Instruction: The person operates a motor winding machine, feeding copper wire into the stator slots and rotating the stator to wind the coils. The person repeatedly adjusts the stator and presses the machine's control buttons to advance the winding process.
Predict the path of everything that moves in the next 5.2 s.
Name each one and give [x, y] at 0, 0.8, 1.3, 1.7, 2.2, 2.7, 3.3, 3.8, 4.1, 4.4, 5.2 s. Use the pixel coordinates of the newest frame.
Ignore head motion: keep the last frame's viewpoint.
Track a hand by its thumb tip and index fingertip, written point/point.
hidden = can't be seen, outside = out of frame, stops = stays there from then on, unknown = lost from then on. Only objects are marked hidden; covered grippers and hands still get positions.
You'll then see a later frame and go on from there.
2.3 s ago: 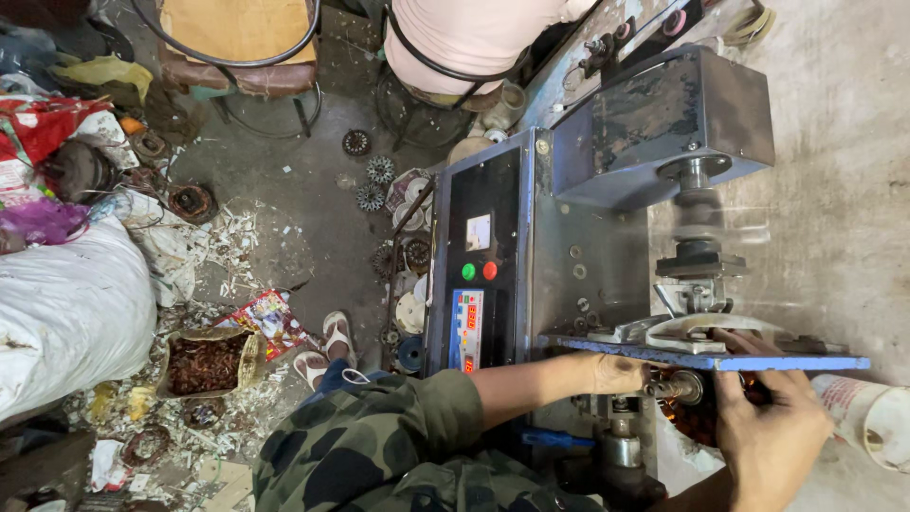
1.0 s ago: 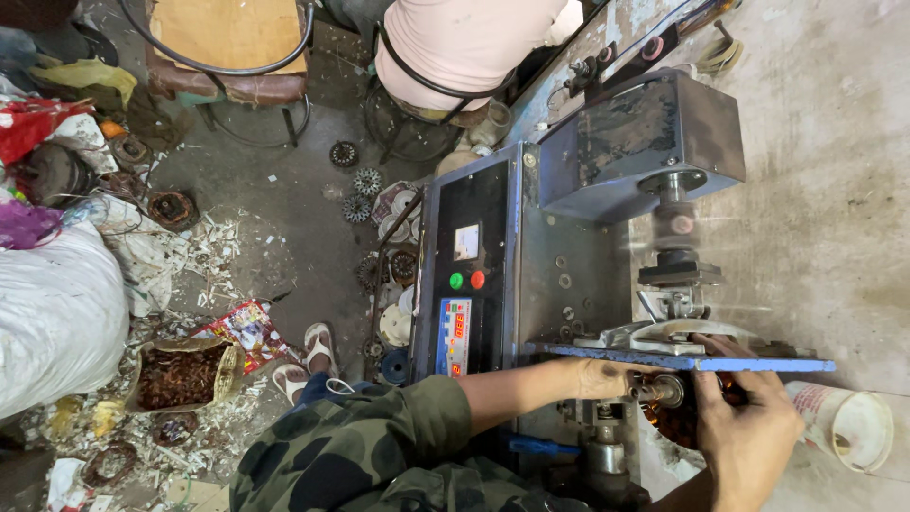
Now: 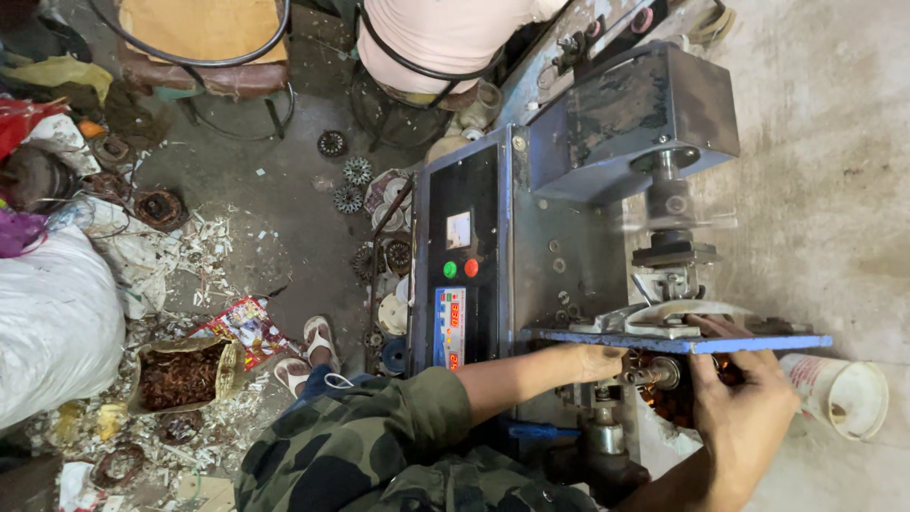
copper-wound motor stator: [680, 387] [686, 391] [709, 371] [724, 371] [719, 367] [694, 378] [682, 386] [678, 386] [689, 387] [701, 378] [706, 368]
left hand: [626, 344]/[658, 331] [625, 348]/[652, 339] [627, 366]/[644, 348] [612, 357]/[619, 341] [608, 361]/[620, 341] [607, 347]/[643, 331] [605, 352]/[643, 341] [599, 355]/[644, 338] [623, 374]/[657, 361] [599, 383]/[619, 376] [592, 211]/[606, 215]
right hand: [697, 346]/[708, 325] [698, 345]/[712, 319] [707, 336]/[717, 316] [713, 336]/[728, 314] [715, 338]/[725, 317] [700, 338]/[708, 314] [695, 343]/[705, 322] [693, 340]/[704, 319] [703, 344]/[712, 322] [698, 344]/[709, 324] [704, 350]/[716, 323]

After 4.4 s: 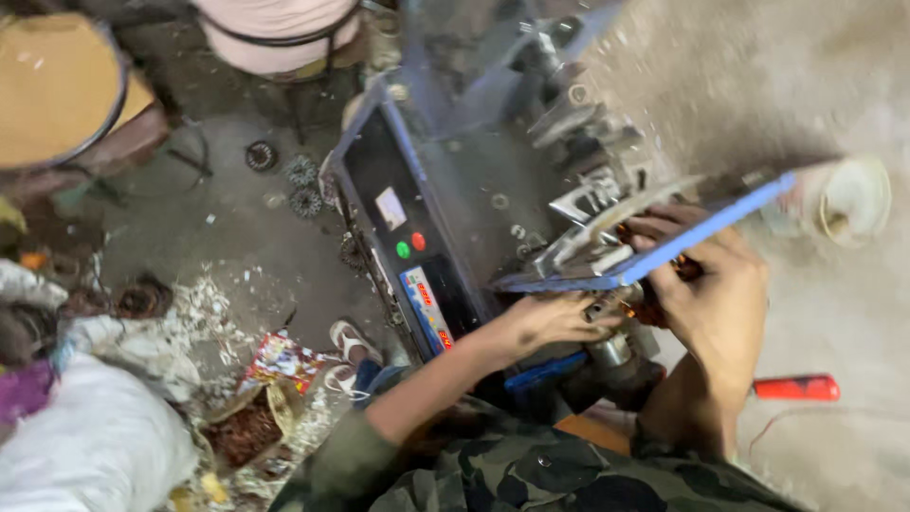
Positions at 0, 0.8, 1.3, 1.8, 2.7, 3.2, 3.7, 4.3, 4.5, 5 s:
copper-wound motor stator: [657, 287] [660, 273] [662, 281] [654, 277] [663, 286] [659, 295] [643, 303] [652, 304] stops
perforated L-shaped metal winding arm: hidden [504, 143] [533, 135] [525, 128] stops
left hand: [574, 317]/[598, 294] [478, 148]/[507, 134] [553, 157]/[551, 34] [564, 342]/[578, 294] [658, 316]/[627, 240] [638, 327]/[649, 273] [609, 339]/[621, 296] [604, 326]/[623, 280] [598, 324]/[617, 285] [590, 329]/[614, 291]
right hand: [642, 249]/[646, 222] [652, 251]/[652, 217] [656, 252]/[654, 218] [648, 250]/[648, 216] [658, 278]/[682, 239] [651, 299]/[694, 307] [637, 308]/[696, 280] [635, 310]/[693, 289] [635, 311]/[695, 288] [636, 310]/[703, 279]

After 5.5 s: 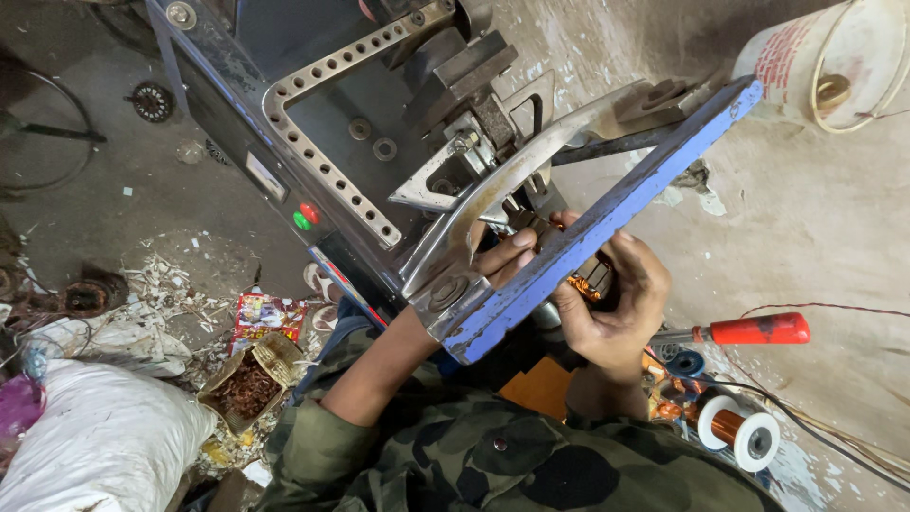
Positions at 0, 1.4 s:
left hand: [517, 291]/[527, 252] [538, 297]/[519, 236]
right hand: [547, 277]/[618, 237] [537, 265]/[548, 256]

